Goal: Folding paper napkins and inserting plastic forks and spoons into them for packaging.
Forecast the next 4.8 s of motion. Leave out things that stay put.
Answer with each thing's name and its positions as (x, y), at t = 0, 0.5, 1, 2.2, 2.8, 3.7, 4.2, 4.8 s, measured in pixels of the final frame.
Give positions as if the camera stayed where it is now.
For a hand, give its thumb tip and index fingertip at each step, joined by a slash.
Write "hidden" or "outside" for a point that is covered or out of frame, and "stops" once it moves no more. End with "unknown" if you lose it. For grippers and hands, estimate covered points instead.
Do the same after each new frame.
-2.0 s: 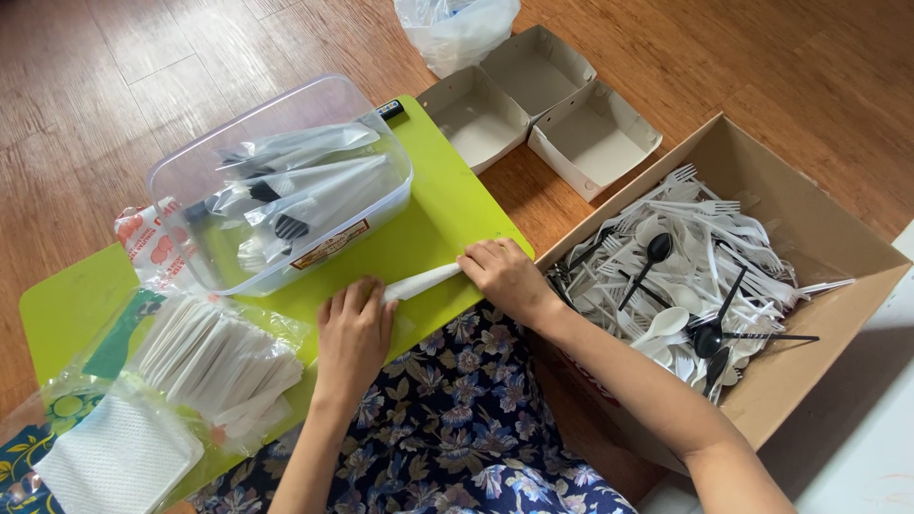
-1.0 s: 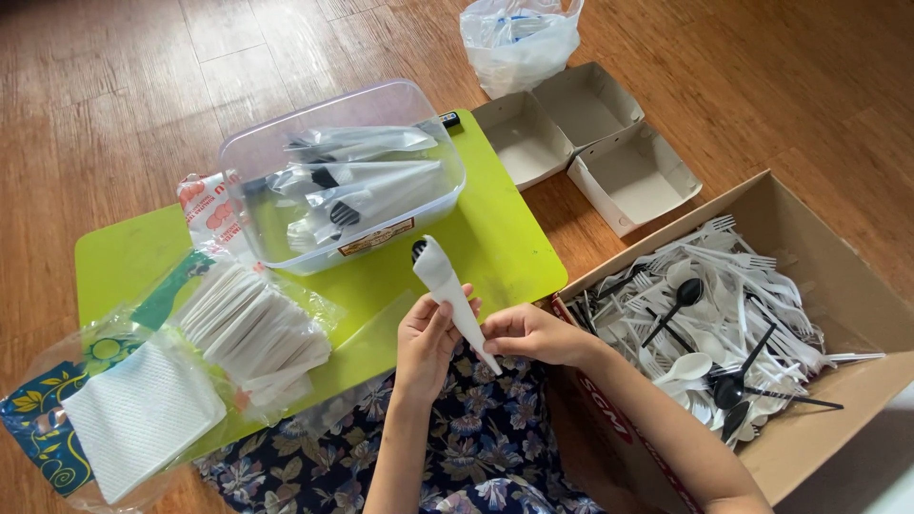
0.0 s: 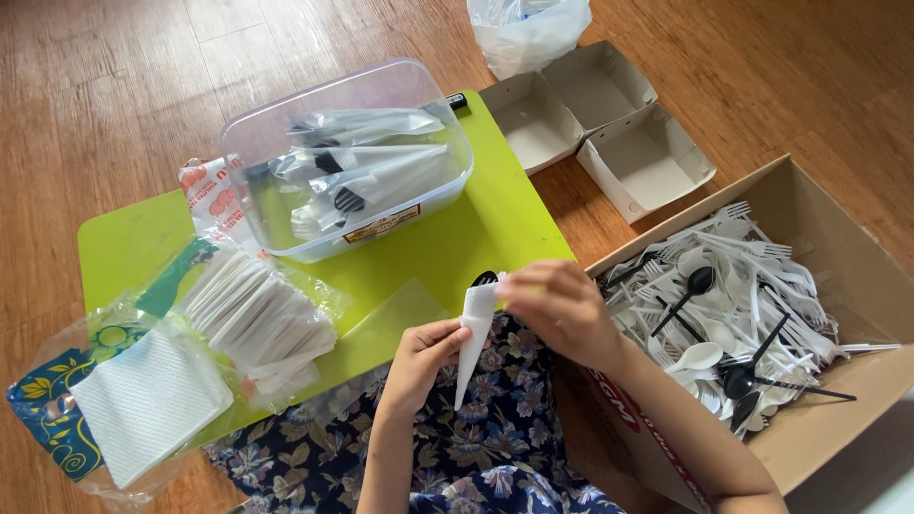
napkin-wrapped black cutlery set: (476, 328) (461, 338) (448, 357) (461, 347) (464, 311) (464, 293) (462, 293) (432, 305)
small clear plastic sleeve: (388, 321) (388, 321) (388, 321) (388, 321) (409, 320) (391, 355) (386, 376) (390, 387)
left hand: (469, 334)/(480, 323) (447, 352)/(454, 341) (431, 364)/(427, 368) (407, 370)/(378, 339) (417, 327)/(403, 305) (386, 332)/(388, 326) (391, 339)/(396, 324) (396, 342)/(402, 343)
right hand: (510, 309)/(504, 290) (453, 355)/(453, 337) (437, 365)/(434, 355) (479, 323)/(477, 326) (485, 292)/(480, 290) (486, 276)/(484, 269) (488, 273)/(482, 270) (444, 283)/(446, 280)

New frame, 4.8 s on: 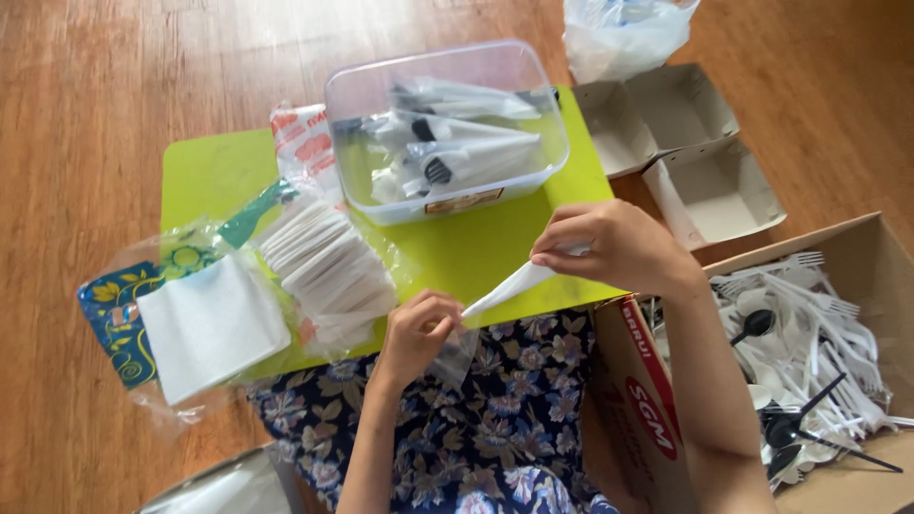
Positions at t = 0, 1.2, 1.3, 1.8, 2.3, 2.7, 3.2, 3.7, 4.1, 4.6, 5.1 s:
napkin-wrapped black cutlery set: (520, 281) (501, 326) (499, 326) (497, 303) (489, 313) (475, 321) (471, 320) (471, 320) (476, 327) (469, 324) (465, 325)
small clear plastic sleeve: (453, 354) (462, 357) (467, 352) (469, 347) (479, 341) (463, 347) (457, 343) (452, 338) (459, 347) (458, 337) (462, 329)
left hand: (459, 314)/(466, 316) (498, 316)/(493, 290) (502, 311)/(497, 299) (489, 296)/(479, 292) (479, 286)/(478, 261) (473, 277)/(472, 248) (470, 272)/(477, 248) (479, 289)/(473, 262) (472, 288)/(477, 272) (471, 284)/(481, 271) (488, 291)/(482, 276)
right hand: (538, 262)/(538, 260) (509, 300)/(510, 301) (505, 303)/(505, 302) (500, 287)/(497, 246) (489, 272)/(490, 263) (485, 275)/(484, 277) (489, 278)/(491, 271) (500, 290)/(506, 284) (498, 288)/(505, 283) (499, 294)/(502, 290) (498, 294)/(503, 292)

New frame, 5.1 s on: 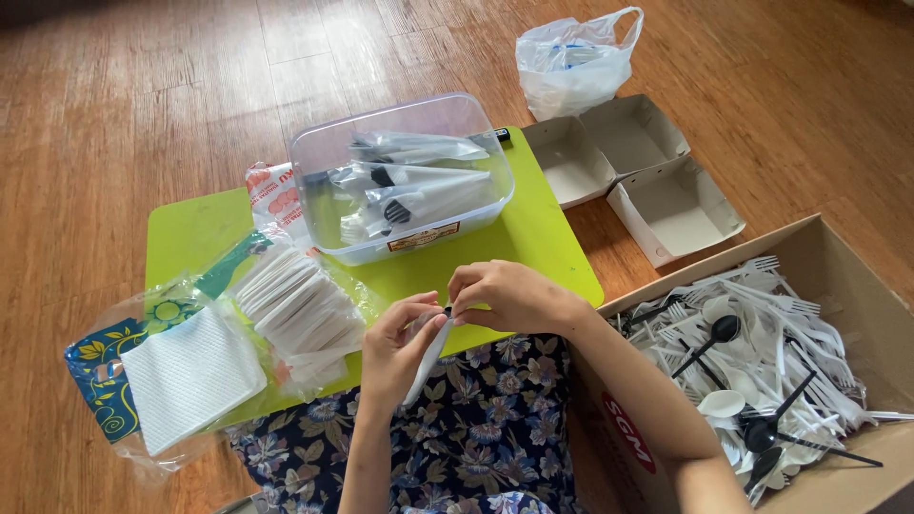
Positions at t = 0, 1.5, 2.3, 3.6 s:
napkin-wrapped black cutlery set: (430, 354) (413, 131) (409, 141) (409, 141)
small clear plastic sleeve: (426, 358) (417, 134) (412, 143) (412, 143)
left hand: (445, 320)/(440, 306) (361, 103)/(351, 107) (329, 93)/(307, 116) (277, 456)/(233, 445)
right hand: (455, 321)/(461, 320) (456, 281)/(453, 275) (455, 278)/(449, 273) (211, 460)/(197, 453)

